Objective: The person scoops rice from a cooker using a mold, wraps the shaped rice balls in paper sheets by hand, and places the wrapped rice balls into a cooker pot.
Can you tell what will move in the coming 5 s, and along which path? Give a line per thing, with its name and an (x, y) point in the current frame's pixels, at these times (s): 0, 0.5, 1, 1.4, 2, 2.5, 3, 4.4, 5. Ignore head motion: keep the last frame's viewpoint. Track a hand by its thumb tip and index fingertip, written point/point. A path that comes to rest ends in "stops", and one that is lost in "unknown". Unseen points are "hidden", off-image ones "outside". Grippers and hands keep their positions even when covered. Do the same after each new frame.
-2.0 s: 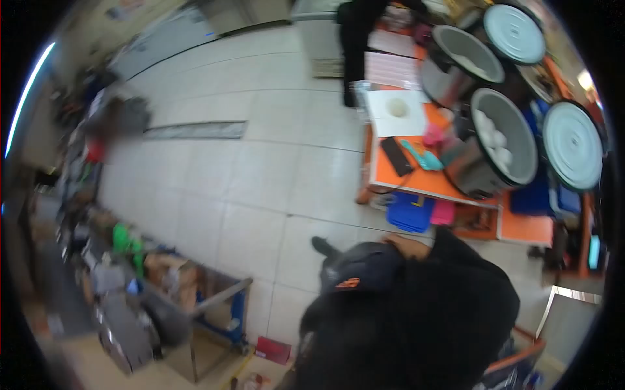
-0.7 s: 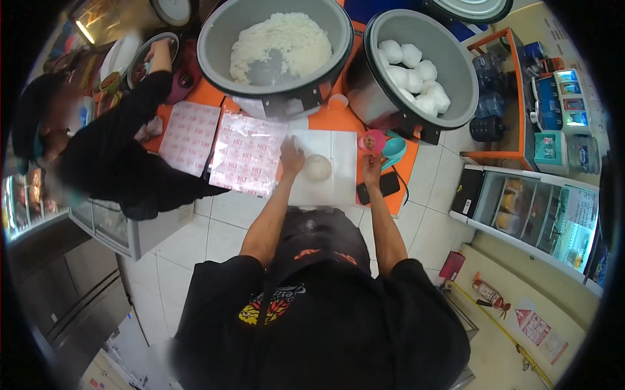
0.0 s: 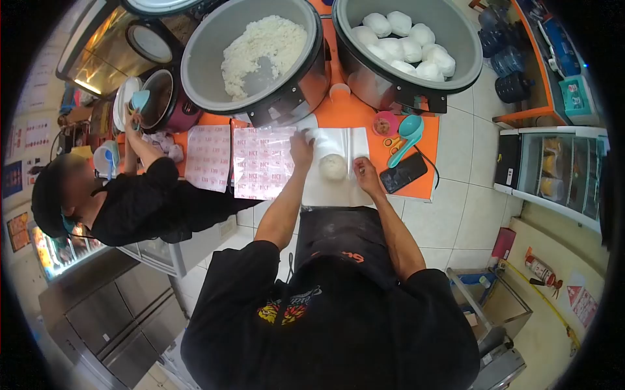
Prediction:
white wrapping paper sheet: (335, 168) (337, 168) (336, 170) (336, 170) (337, 169) (334, 171) (336, 176) (337, 182) (336, 181)
left hand: (312, 140)/(307, 130) (310, 141)/(295, 131) (311, 141)/(306, 126) (312, 142)/(309, 130) (305, 140)/(303, 129) (312, 152)/(314, 139) (302, 148)/(309, 148) (326, 180)/(325, 180) (324, 174)/(319, 168)
right hand: (353, 165)/(355, 162) (355, 161)/(357, 155) (324, 139)/(324, 134) (327, 135)/(327, 132) (324, 137)/(326, 134) (342, 153)/(339, 146) (361, 162)/(356, 159) (340, 187)/(353, 173) (349, 172)/(345, 159)

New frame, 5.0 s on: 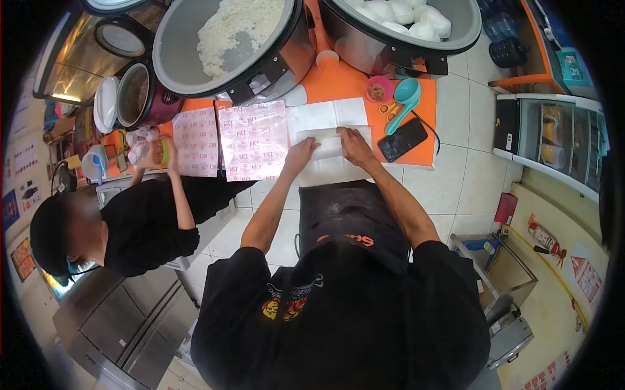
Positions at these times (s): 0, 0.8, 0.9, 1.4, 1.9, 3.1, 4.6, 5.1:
teal rice scoop mold: (406, 97) (406, 97) (406, 97) (406, 97) (406, 97) (406, 97) (209, 52) (201, 72)
white rice ball: (329, 145) (329, 153) (328, 152) (329, 150) (329, 133) outside hidden hidden
white wrapping paper sheet: (331, 153) (330, 161) (329, 159) (330, 150) (330, 133) outside hidden hidden
left hand: (318, 146)/(312, 141) (319, 165)/(316, 157) (315, 164)/(315, 156) (320, 157)/(318, 148) (324, 139)/(321, 134) outside (260, 104)/(210, 99) (259, 106)/(215, 101)
right hand: (345, 143)/(339, 130) (348, 162)/(344, 154) (347, 159)/(343, 150) (340, 137)/(336, 133) (334, 153)/(334, 149) (414, 147)/(419, 150) (218, 37)/(219, 37) (218, 67)/(219, 60)

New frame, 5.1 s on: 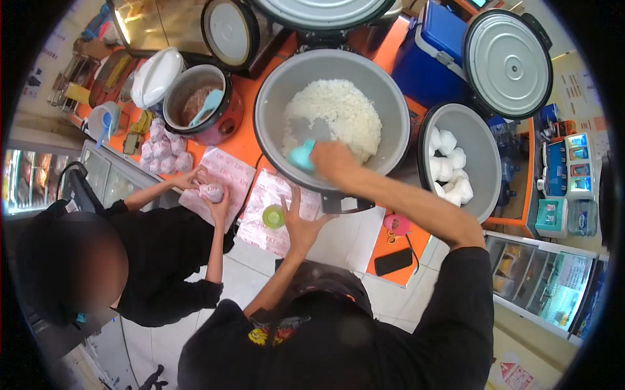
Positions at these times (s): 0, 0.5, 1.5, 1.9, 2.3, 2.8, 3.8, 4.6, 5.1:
teal rice scoop mold: (304, 156) (295, 143) (347, 237) (351, 245) (445, 234) (347, 239) (364, 197) stops
white rice ball: hidden (287, 141) hidden hidden (341, 242) stops
left hand: (334, 218)/(297, 188) (333, 215)/(296, 187) (338, 258)/(323, 229) (328, 251)/(318, 223) (325, 228)/(331, 218) (330, 229)/(332, 218) (319, 231)/(326, 228) (315, 218)/(316, 217) (347, 260)/(350, 244)
right hand: (320, 163)/(322, 156) (313, 151)/(319, 153) (352, 253)/(353, 237) (359, 266)/(364, 246) (438, 259)/(450, 247) (369, 255)/(364, 240) (354, 232)/(353, 228) (367, 233)/(365, 231) (368, 250)/(370, 240)

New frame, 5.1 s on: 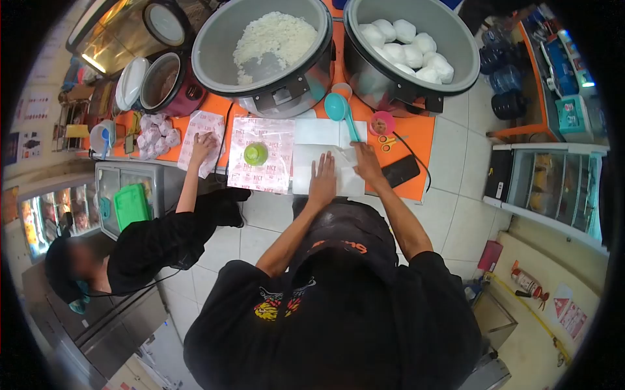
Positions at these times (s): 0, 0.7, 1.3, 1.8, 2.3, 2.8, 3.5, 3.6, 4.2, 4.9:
white rice ball: (336, 165) (336, 165) (336, 165) (336, 165) (328, 149) (328, 162) (316, 153) (315, 154) (340, 177) (391, 32)
white wrapping paper sheet: (330, 171) (330, 171) (326, 171) (325, 168) (329, 161) (328, 164) (316, 152) (315, 154) (341, 177) (391, 32)
left hand: (335, 176)/(331, 156) (334, 194)/(327, 162) (324, 168)/(322, 164) (320, 161)/(320, 152) (316, 153)/(317, 151) (315, 171)/(316, 166) (305, 145)/(309, 140) (306, 152)/(311, 147) (345, 161)/(349, 165) (399, 32)/(409, 16)
right hand: (355, 161)/(352, 148) (349, 167)/(352, 162) (338, 168)/(344, 151) (346, 155)/(341, 140) (340, 149)/(341, 149) (344, 170)/(343, 162) (323, 169)/(331, 168) (319, 171)/(329, 172) (368, 177)/(372, 173) (394, 224)/(395, 227)

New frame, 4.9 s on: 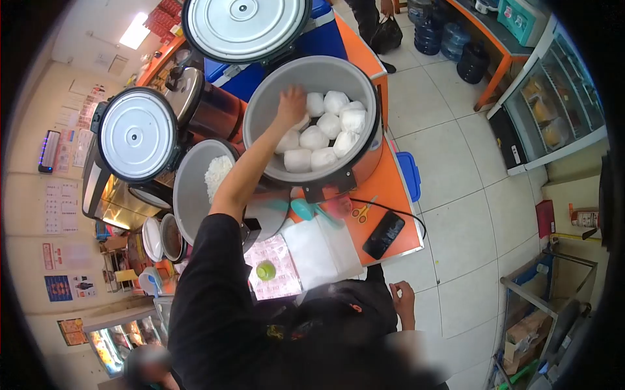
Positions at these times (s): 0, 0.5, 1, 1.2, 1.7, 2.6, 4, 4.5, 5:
teal rice scoop mold: (305, 209) (298, 228) (289, 255) (234, 242) (207, 185) (195, 239) (309, 250) (311, 257) hidden
left hand: (307, 111)/(301, 91) (271, 210)/(262, 188) (334, 273)/(321, 255) (279, 266)/(258, 268) (239, 255)/(214, 252) (239, 254)/(216, 251) (333, 265)/(301, 252) (330, 266)/(299, 253) unknown
right hand: (390, 287)/(393, 289) (315, 217)/(319, 202) (308, 266)/(307, 263) (257, 247)/(251, 234) (212, 178)/(211, 173) (208, 233)/(210, 229) (328, 256)/(315, 241) (311, 258)/(293, 248) (296, 254)/(277, 247)

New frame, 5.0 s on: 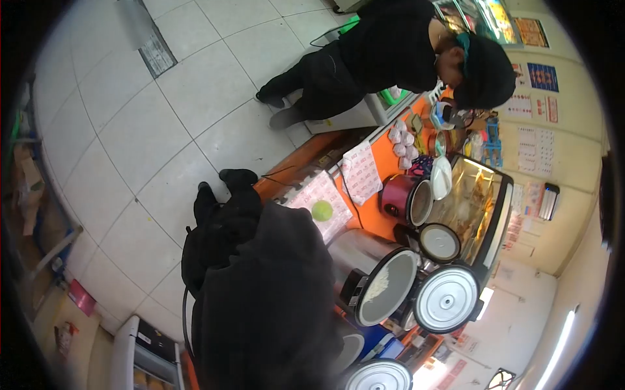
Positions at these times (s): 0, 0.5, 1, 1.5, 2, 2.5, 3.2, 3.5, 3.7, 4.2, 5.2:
teal rice scoop mold: hidden hidden hidden (275, 279) (284, 269) (257, 327) stops
pink plastic cup: (279, 306) (279, 306) (279, 306) (279, 306) (279, 306) (279, 306) (279, 307) (279, 316) (276, 334) outside outside
right hand: (302, 267)/(320, 262) (304, 272)/(322, 266) (294, 276)/(314, 275) (258, 286)/(275, 295) (260, 274)/(281, 278) (249, 320)/(248, 327) (284, 305)/(282, 319) (284, 315)/(287, 326) (280, 336)/(285, 346) outside outside

